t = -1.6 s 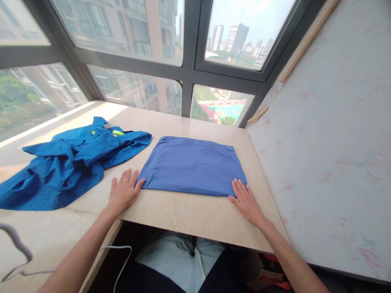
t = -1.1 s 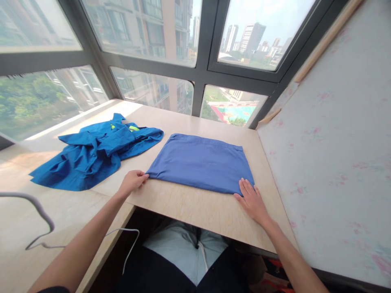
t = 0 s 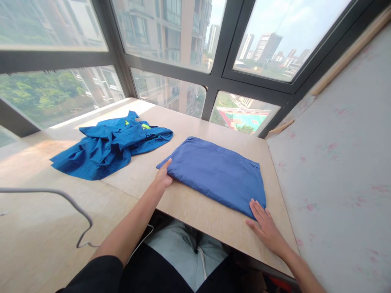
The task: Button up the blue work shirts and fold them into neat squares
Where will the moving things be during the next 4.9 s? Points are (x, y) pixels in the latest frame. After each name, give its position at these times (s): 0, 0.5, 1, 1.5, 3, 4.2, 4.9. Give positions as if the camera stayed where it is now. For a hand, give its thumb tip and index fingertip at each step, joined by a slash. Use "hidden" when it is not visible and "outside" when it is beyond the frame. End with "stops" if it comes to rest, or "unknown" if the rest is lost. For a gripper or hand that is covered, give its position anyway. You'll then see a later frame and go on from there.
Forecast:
blue work shirt with reflective stripes and CEVA logo: (215, 174) (208, 184) (208, 187) (217, 184) (206, 179) (216, 178) (217, 175)
left hand: (173, 161)/(171, 159) (158, 180)/(157, 177) (160, 179)/(162, 176) (193, 205)/(195, 181) (223, 204)/(227, 190) (244, 225)/(239, 202) (210, 220)/(217, 207)
right hand: (247, 219)/(247, 203) (247, 229)/(248, 216) (172, 158)/(181, 158) (178, 160)/(181, 154) (219, 161)/(218, 163) (228, 161)/(231, 153) (216, 168)/(219, 159)

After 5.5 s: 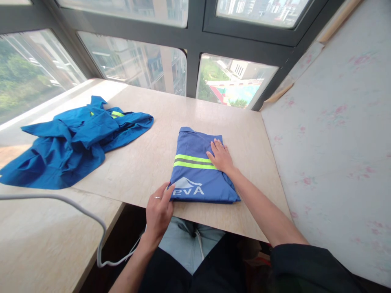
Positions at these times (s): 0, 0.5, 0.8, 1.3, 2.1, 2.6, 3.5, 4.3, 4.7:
blue work shirt with reflective stripes and CEVA logo: (200, 167) (200, 167) (200, 167) (200, 167) (200, 167) (200, 167) (209, 179) stops
left hand: (166, 198)/(174, 185) (170, 177)/(169, 168) (201, 153)/(195, 139) (206, 157)/(202, 143) (203, 147)/(204, 139) (204, 149)/(200, 137) (183, 189)/(182, 189) (182, 191)/(181, 197) (183, 196)/(180, 201)
right hand: (208, 153)/(210, 143) (212, 155)/(214, 144) (216, 162)/(218, 150) (222, 170)/(223, 158) (203, 152)/(202, 141) (213, 155)/(215, 144) stops

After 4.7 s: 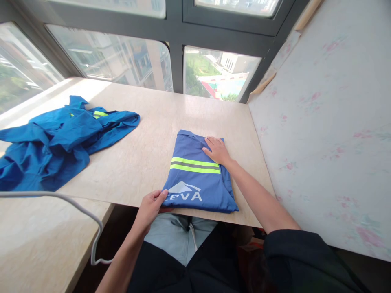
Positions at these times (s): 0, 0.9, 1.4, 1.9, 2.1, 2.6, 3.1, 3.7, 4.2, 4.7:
blue work shirt with reflective stripes and CEVA logo: (199, 173) (201, 173) (203, 173) (233, 162) (240, 159) (242, 160) (239, 165) stops
teal-blue work shirt with reflective stripes: (60, 142) (60, 142) (60, 142) (60, 142) (60, 142) (60, 142) (60, 142) (32, 140) outside (128, 184)
left hand: (172, 191)/(170, 197) (176, 178)/(172, 163) (192, 185)/(185, 167) (224, 172)/(218, 157) (232, 170)/(226, 155) (229, 167)/(228, 159) (195, 161)/(199, 160) (63, 157)/(54, 149) (49, 112)/(57, 119) (118, 150)/(113, 143)
right hand: (204, 148)/(205, 139) (182, 175)/(180, 159) (196, 187)/(197, 171) (239, 168)/(234, 161) (246, 165)/(241, 158) (247, 164)/(241, 158) (219, 167)/(217, 160) (172, 173)/(168, 171) (172, 172)/(169, 171) (177, 178)/(174, 165)

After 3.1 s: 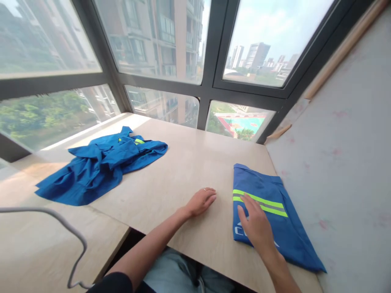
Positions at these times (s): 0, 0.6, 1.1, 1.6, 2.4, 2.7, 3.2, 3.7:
teal-blue work shirt with reflective stripes: (101, 165) (103, 159) (104, 165) (160, 208) (156, 214) (169, 218) (172, 210) (142, 227)
left hand: (215, 196)/(218, 196) (108, 173)/(104, 166) (120, 142)/(122, 147) (150, 174)/(146, 167) (162, 171)/(158, 167) (171, 165)/(172, 158) unknown
right hand: (239, 208)/(237, 199) (190, 205)/(186, 201) (190, 204)/(187, 202) (194, 212)/(192, 196) (174, 238)/(166, 222) (193, 233)/(181, 229) (205, 175)/(218, 154) (224, 157)/(220, 157)

